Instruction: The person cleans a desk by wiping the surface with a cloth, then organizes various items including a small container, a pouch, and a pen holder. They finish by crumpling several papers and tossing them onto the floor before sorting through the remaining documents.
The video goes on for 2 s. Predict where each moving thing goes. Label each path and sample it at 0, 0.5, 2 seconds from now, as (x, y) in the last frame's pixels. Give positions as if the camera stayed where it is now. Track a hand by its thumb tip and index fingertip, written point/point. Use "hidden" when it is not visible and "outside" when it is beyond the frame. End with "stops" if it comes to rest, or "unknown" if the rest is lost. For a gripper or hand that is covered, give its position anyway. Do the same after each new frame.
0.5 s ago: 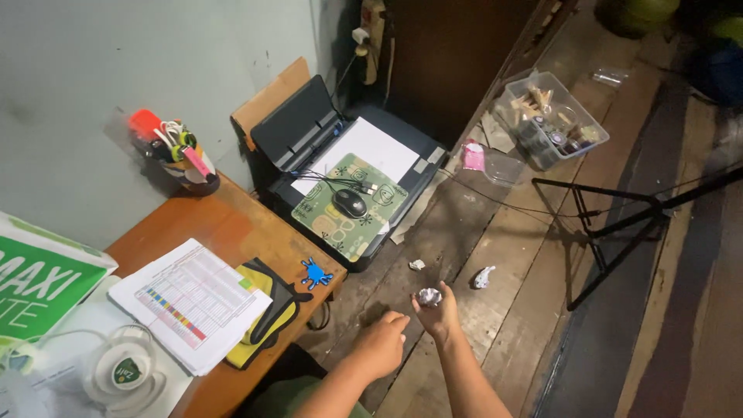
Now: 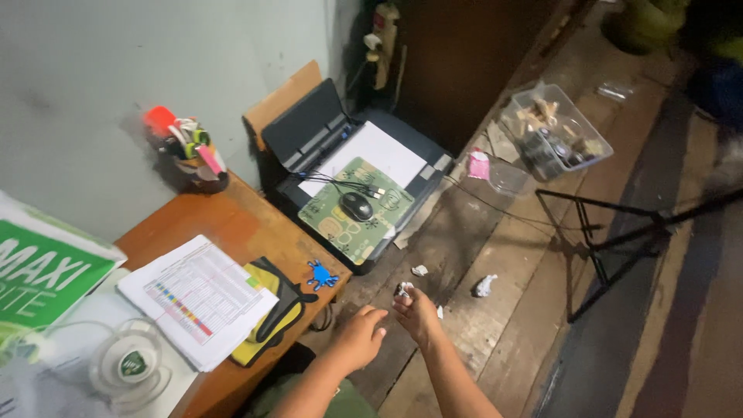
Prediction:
left hand: (383, 332)/(386, 313) (289, 334)/(288, 316) outside
right hand: (411, 288)/(403, 289) (322, 256)/(318, 255) outside

